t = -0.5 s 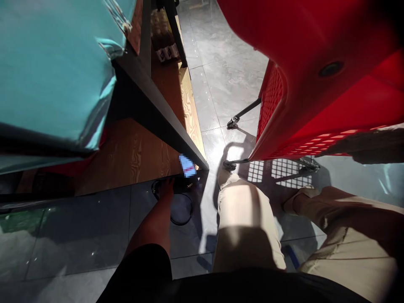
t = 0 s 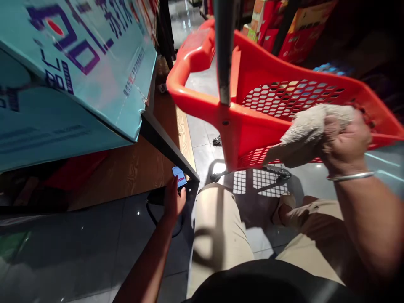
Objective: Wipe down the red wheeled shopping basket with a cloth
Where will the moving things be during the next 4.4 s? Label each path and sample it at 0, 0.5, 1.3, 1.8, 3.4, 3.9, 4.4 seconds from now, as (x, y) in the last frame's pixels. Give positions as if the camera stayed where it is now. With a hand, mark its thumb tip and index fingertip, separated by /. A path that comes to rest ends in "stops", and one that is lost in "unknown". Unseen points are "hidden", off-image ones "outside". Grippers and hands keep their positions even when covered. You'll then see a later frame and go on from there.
red wheeled shopping basket: (278, 114) (258, 123) (270, 121) (259, 122) (264, 122) (258, 120) (256, 121)
beige cleaning cloth: (306, 135) (350, 133) (263, 112) (372, 136) hidden (287, 158) (366, 144)
smartphone: (179, 177) (197, 184) stops
left hand: (183, 188)/(179, 176) (223, 127)/(200, 113) (243, 82)/(217, 53) (238, 94)/(214, 33) (286, 128)/(285, 115) (286, 129)/(283, 122) (290, 137)/(285, 121)
right hand: (327, 118)/(326, 113) outside/(381, 102) (259, 130)/(256, 107) (372, 138)/(368, 129) unknown

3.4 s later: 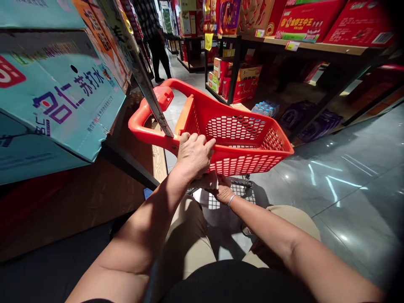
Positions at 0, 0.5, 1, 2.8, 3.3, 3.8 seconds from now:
red wheeled shopping basket: (227, 143) (222, 141) (221, 142) (219, 141) (209, 133) (210, 133)
beige cleaning cloth: hidden (226, 170) (266, 157) hidden (254, 161) (274, 149)
left hand: (212, 149)/(214, 141) (212, 150)/(213, 146) (215, 156)/(214, 145) (214, 149)/(205, 144) (245, 162)/(246, 154) (242, 158)/(238, 155)

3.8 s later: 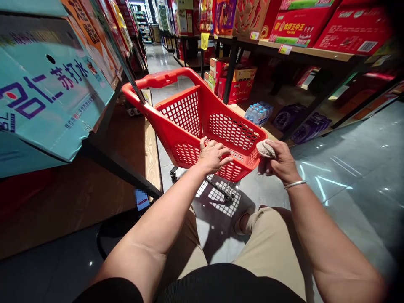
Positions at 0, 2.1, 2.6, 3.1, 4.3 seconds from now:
red wheeled shopping basket: (205, 133) (200, 135) (199, 132) (198, 135) (212, 128)
beige cleaning cloth: (266, 150) hidden (267, 153) (251, 162) (236, 161)
left hand: (234, 158)/(230, 155) (239, 175)/(230, 175) (234, 176)/(223, 177) (227, 180)/(212, 178) (215, 169)/(221, 159)

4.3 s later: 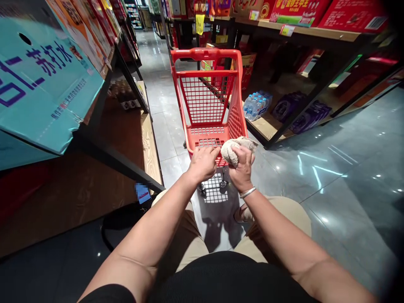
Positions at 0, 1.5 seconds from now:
beige cleaning cloth: (235, 151) (225, 144)
left hand: (214, 159)/(219, 149) (214, 161)/(211, 156)
right hand: (230, 161)/(229, 149) (223, 152)/(219, 140)

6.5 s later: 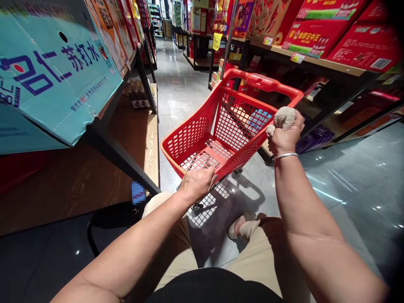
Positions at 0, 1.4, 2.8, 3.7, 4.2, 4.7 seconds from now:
red wheeled shopping basket: (218, 139) (219, 136) (234, 138) (226, 137) (224, 135) (219, 134)
beige cleaning cloth: (283, 120) (267, 125) (346, 136) (267, 158) hidden hidden
left hand: (215, 175)/(209, 176) (209, 169)/(199, 172) (222, 147)/(217, 150) (231, 143)/(232, 140) (249, 147)/(236, 142) (236, 146)/(220, 143)
right hand: (274, 129)/(288, 111) (264, 128)/(259, 121) (325, 142)/(350, 126) (263, 169)/(259, 160) unknown

